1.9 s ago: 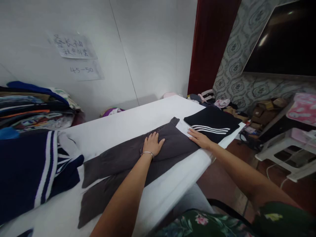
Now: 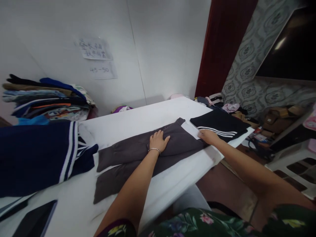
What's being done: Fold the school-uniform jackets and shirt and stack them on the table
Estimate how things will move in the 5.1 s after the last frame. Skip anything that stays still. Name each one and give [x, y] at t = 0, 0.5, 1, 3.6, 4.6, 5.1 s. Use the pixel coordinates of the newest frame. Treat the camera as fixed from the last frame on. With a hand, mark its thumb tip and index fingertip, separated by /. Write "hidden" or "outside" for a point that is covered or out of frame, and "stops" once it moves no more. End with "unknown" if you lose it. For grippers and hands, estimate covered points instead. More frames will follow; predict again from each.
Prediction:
white jacket with grey sleeves: [153, 155] [159, 151] [163, 151] [160, 151] [181, 140] [182, 134]
left hand: [169, 136]/[164, 131] [160, 140]/[155, 136] [117, 161]/[108, 160] [107, 156]/[109, 156] [191, 118]/[191, 121] [194, 127]/[188, 118]
right hand: [198, 134]/[198, 133] [168, 138]/[167, 133] [170, 139]/[169, 133] [158, 150]/[155, 142] [192, 117]/[184, 121] [192, 118]/[188, 112]

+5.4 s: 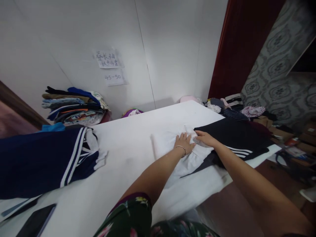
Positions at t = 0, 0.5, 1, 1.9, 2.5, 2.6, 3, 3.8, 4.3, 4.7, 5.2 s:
white jacket with grey sleeves: [182, 150] [178, 156] [182, 157] [180, 155] [176, 152] [167, 154] [162, 159] [162, 160] [157, 165] [163, 163] [163, 165]
left hand: [196, 144]/[191, 136] [168, 136]/[166, 131] [175, 141]/[170, 137] [166, 140]/[159, 136] [159, 142]/[151, 139] [151, 143]/[143, 140] [142, 152]/[137, 149] [133, 191]/[149, 172] [149, 159]/[146, 148] [156, 158]/[153, 149] [156, 142]/[151, 140]
right hand: [195, 137]/[191, 132] [190, 144]/[189, 138] [196, 143]/[194, 142] [179, 138]/[178, 132] [184, 143]/[187, 136] [177, 148]/[181, 139] [179, 153]/[182, 144] [191, 175]/[180, 171] [155, 161]/[154, 149] [162, 144]/[164, 138] [163, 143]/[166, 137]

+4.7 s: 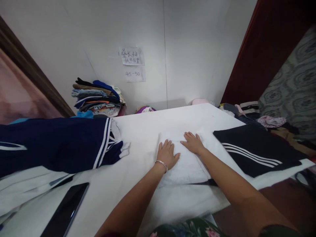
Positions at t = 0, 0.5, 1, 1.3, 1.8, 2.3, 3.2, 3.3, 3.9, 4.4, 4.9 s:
white jacket with grey sleeves: [184, 160] [182, 162] [183, 158] [184, 159] [185, 157] [185, 156] [185, 157] [185, 156] [185, 158] [174, 154] [172, 152]
left hand: [179, 154]/[174, 145] [177, 139]/[170, 136] [171, 138]/[166, 136] [170, 149]/[159, 143] [171, 160]/[158, 148] [174, 163]/[161, 150] [160, 184]/[164, 178] [162, 184]/[164, 178] [167, 135]/[164, 138] [152, 147]/[146, 145] [148, 157]/[143, 159]
right hand: [182, 142]/[183, 136] [183, 140]/[185, 135] [184, 140]/[186, 134] [192, 152]/[192, 144] [210, 167]/[213, 157] [213, 165]/[212, 156] [215, 179]/[209, 169] [216, 178]/[212, 168] [212, 165]/[213, 154] [197, 138]/[196, 128] [198, 142]/[199, 137]

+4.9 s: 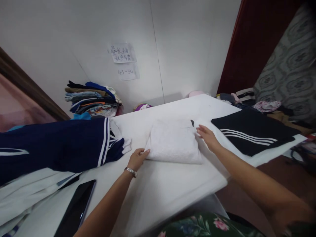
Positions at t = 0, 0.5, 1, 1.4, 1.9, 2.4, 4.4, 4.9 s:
white jacket with grey sleeves: [173, 142] [171, 143] [170, 144] [174, 142] [175, 143] [174, 144] [251, 121] [251, 115]
left hand: [150, 150]/[145, 153] [149, 151]/[146, 151] [145, 149]/[143, 151] [168, 143]/[167, 138] [167, 143]/[167, 139] [167, 142]/[166, 138] [148, 144]/[148, 145] [150, 146]/[150, 146]
right hand: [197, 131]/[198, 126] [195, 161]/[198, 147] [199, 158]/[203, 142] [177, 139]/[178, 131] [175, 130]/[176, 124] [178, 130]/[180, 124] [266, 131]/[264, 129] [262, 122]/[260, 120]

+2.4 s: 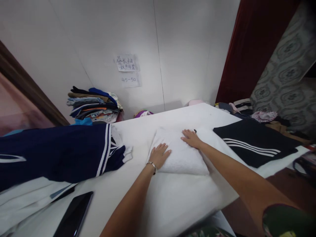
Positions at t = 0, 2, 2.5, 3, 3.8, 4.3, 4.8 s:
white jacket with grey sleeves: [179, 152] [255, 131] [255, 125] [257, 130] [256, 132] [255, 133] [253, 139]
left hand: [170, 150]/[169, 146] [151, 152]/[150, 153] [152, 154]/[152, 154] [153, 156]/[152, 155] [154, 157]/[154, 156] [154, 158]/[154, 157] [155, 159]/[157, 158]
right hand: [181, 138]/[182, 132] [269, 141]/[267, 139] [265, 133]/[262, 130] [270, 138]/[268, 135] unknown

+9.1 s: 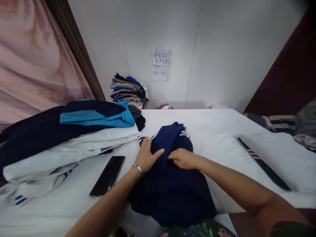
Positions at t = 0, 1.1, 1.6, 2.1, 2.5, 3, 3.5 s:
navy zip jacket with white trim: [172, 174] [164, 170] [206, 128] [188, 135] [181, 138] [182, 138] [182, 141]
left hand: [160, 149]/[152, 138] [139, 147]/[138, 148] [135, 92]/[137, 86] unknown
right hand: [175, 159]/[166, 160] [189, 128]/[190, 123] unknown

